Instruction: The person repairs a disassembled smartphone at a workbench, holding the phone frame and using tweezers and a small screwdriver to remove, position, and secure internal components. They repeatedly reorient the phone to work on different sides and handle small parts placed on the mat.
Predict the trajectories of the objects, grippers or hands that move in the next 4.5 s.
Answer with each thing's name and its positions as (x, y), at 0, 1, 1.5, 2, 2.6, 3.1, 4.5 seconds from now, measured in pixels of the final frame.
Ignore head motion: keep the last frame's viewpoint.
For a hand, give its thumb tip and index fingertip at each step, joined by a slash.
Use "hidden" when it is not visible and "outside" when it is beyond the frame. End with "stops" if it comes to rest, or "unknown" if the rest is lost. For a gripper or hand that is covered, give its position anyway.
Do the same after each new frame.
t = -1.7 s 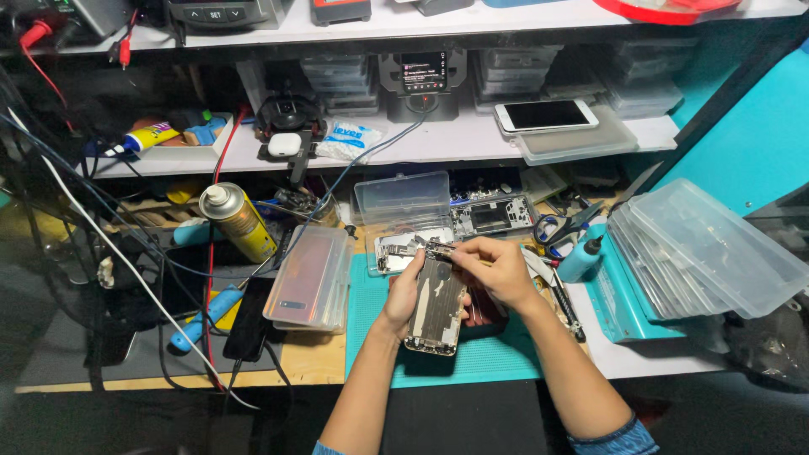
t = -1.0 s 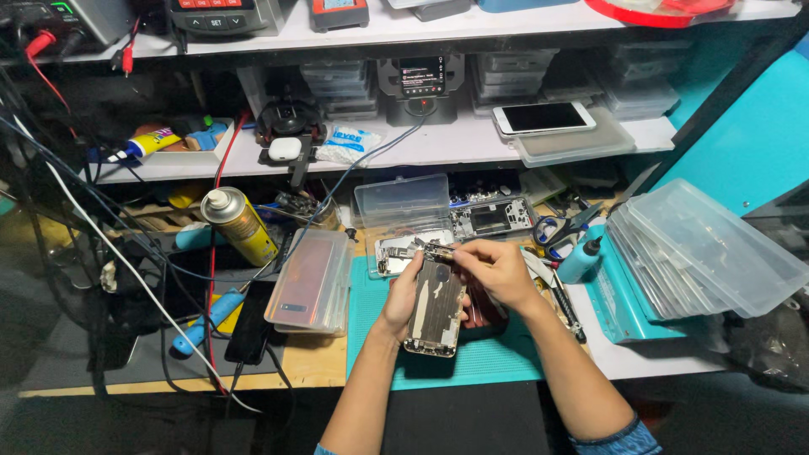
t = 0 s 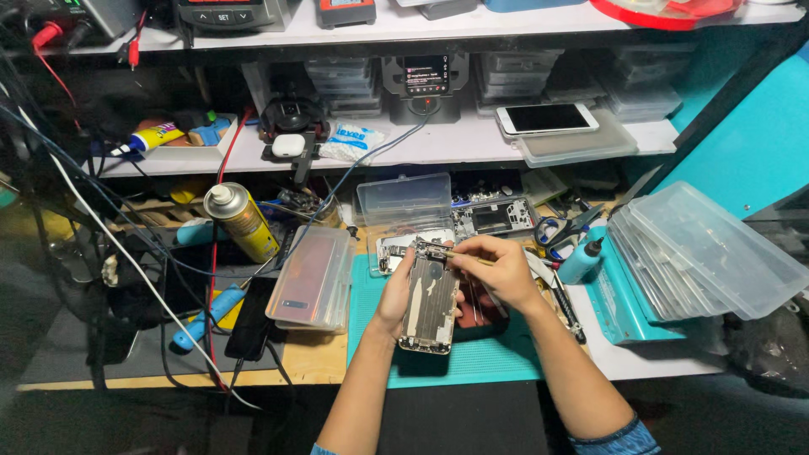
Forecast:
silver phone rear housing: (429, 300) (377, 290) (379, 291) (413, 290) (424, 297) (424, 300) (436, 301)
small brass-colored screwdriver: (468, 258) (439, 223) (433, 215) (460, 226) (443, 265) stops
left hand: (408, 248)/(457, 258) (340, 258)/(386, 246) (345, 262)/(388, 248) (389, 256)/(413, 254) (398, 255)/(417, 255) (400, 258)/(417, 260) (414, 258)/(428, 262)
right hand: (459, 259)/(455, 251) (426, 223)/(422, 220) (422, 214)/(428, 217) (471, 233)/(468, 223) (440, 268)/(443, 259) (437, 265)/(441, 257) (435, 266)/(435, 257)

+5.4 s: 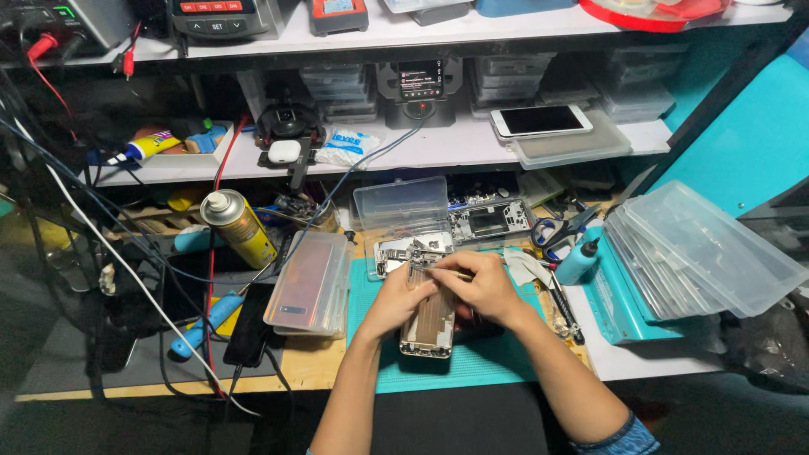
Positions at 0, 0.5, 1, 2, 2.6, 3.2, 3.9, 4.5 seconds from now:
silver phone rear housing: (430, 311) (429, 311) (437, 311) (430, 310) (430, 308) (446, 305) (442, 299) (444, 297)
small brass-colored screwdriver: (451, 274) (451, 269) (457, 266) (452, 267) (453, 269) (471, 266) (466, 263) (467, 260)
left hand: (435, 285)/(440, 270) (439, 285)/(441, 269) (445, 286)/(448, 269) (439, 284)/(443, 266) (440, 281)/(442, 265) (455, 280)/(457, 264) (452, 274)/(454, 258) (452, 272)/(456, 256)
right hand: (438, 274)/(438, 270) (441, 274)/(441, 265) (446, 269)/(446, 265) (441, 269)/(438, 264) (444, 268)/(440, 262) (460, 264)/(456, 264) (455, 260)/(451, 260) (457, 258)/(453, 257)

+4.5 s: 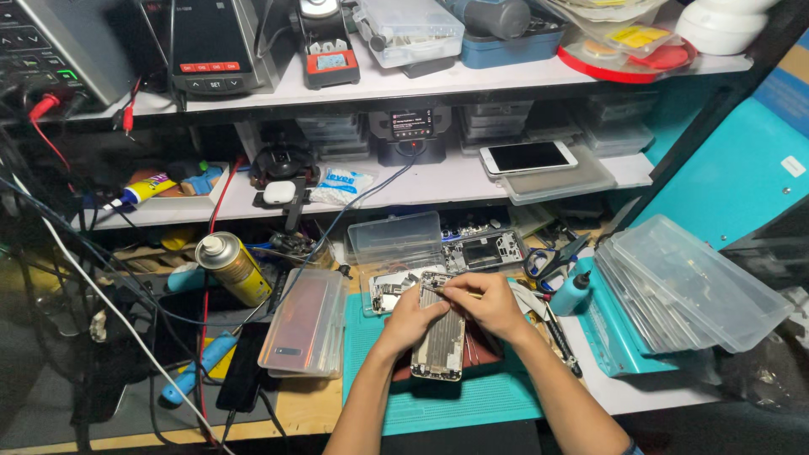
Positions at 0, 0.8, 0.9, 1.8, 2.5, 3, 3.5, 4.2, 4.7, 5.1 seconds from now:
silver phone rear housing: (439, 330) (438, 329) (437, 328) (436, 327) (440, 326) (439, 325) (441, 325) (443, 326) (441, 326) (422, 319)
left hand: (446, 304)/(449, 288) (443, 303)/(445, 288) (443, 301)/(444, 286) (440, 300)/(441, 286) (444, 301)/(444, 285) (444, 299)/(443, 285) (444, 300)/(445, 285) (446, 300)/(446, 285) (444, 300)/(445, 285) (423, 294)/(420, 281)
right hand: (450, 291)/(446, 290) (447, 288)/(444, 284) (447, 289)/(443, 284) (442, 290)/(439, 286) (447, 292)/(444, 288) (446, 292)/(443, 287) (446, 290)/(443, 285) (448, 293)/(446, 288) (448, 292)/(446, 288) (460, 278)/(453, 271)

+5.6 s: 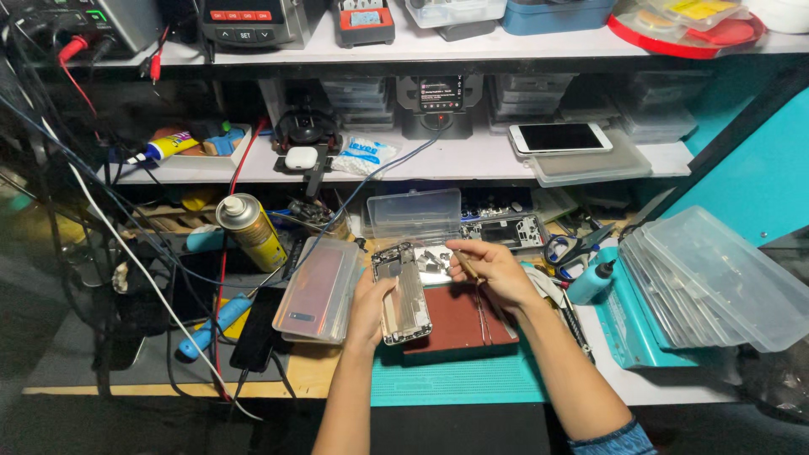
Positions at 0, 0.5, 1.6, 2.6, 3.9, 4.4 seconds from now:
silver phone rear housing: (401, 293) (394, 291) (431, 278) (434, 279) (446, 279) (443, 279)
small brass-colored screwdriver: (466, 264) (457, 230) (470, 263) (451, 270) (465, 268) (465, 268)
left hand: (393, 278)/(394, 261) (384, 277)/(384, 259) (421, 265)/(422, 250) (420, 264)/(426, 250) (434, 265)/(438, 252) (431, 263)/(432, 250)
right hand: (462, 258)/(449, 244) (444, 240)/(442, 239) (461, 269)/(459, 257) (443, 273)/(445, 263) (455, 268)/(452, 260) (451, 269)/(451, 256)

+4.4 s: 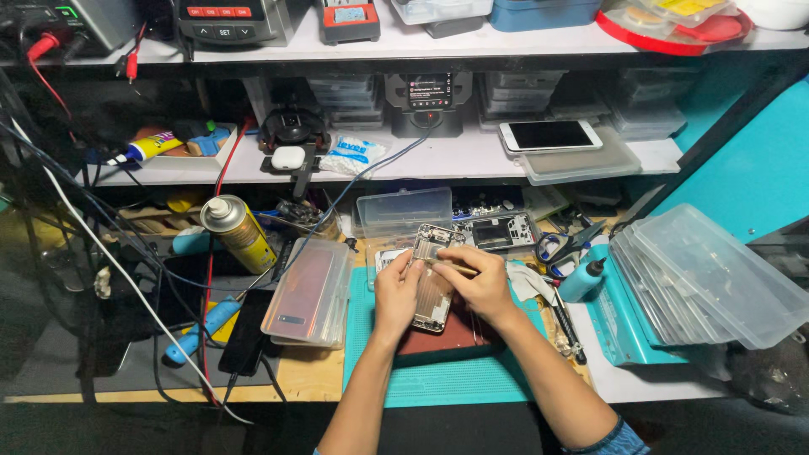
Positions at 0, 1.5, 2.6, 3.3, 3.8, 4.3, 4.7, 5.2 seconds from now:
silver phone rear housing: (434, 278) (449, 276) stops
small brass-colored screwdriver: (455, 267) (469, 265) (474, 266) (474, 265) stops
left hand: (421, 263)/(422, 249) (436, 261)/(440, 248) (437, 260)/(439, 248) (434, 261)/(430, 248) stops
right hand: (441, 269)/(442, 255) (457, 269)/(456, 260) (461, 266)/(457, 259) (459, 264)/(454, 257) stops

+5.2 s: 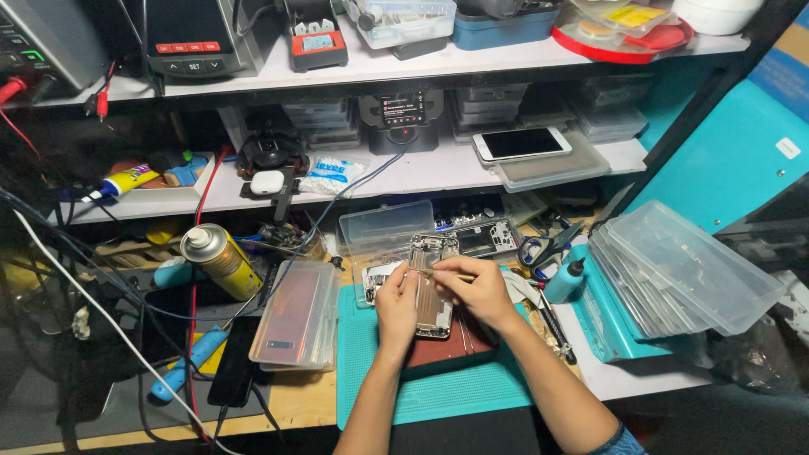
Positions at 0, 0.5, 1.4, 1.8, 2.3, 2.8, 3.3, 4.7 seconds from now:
silver phone rear housing: (432, 287) (434, 285) (435, 284) (435, 283) (434, 284) (428, 286) (392, 283) (363, 292)
small brass-colored screwdriver: (453, 274) (457, 273) (456, 272) (455, 271) (454, 272) (452, 275) (454, 261) (431, 240)
left hand: (414, 273)/(416, 261) (417, 272)/(418, 260) (419, 272)/(420, 258) (418, 271)/(419, 256) (418, 274)/(421, 259) (413, 278)/(413, 261) (380, 279)/(376, 264) (352, 294)/(344, 274)
right hand: (441, 275)/(435, 270) (443, 275)/(438, 268) (443, 272)/(437, 268) (443, 271)/(437, 266) (442, 275)/(437, 266) (440, 277)/(436, 269) (449, 265)/(443, 257) (422, 248)/(427, 249)

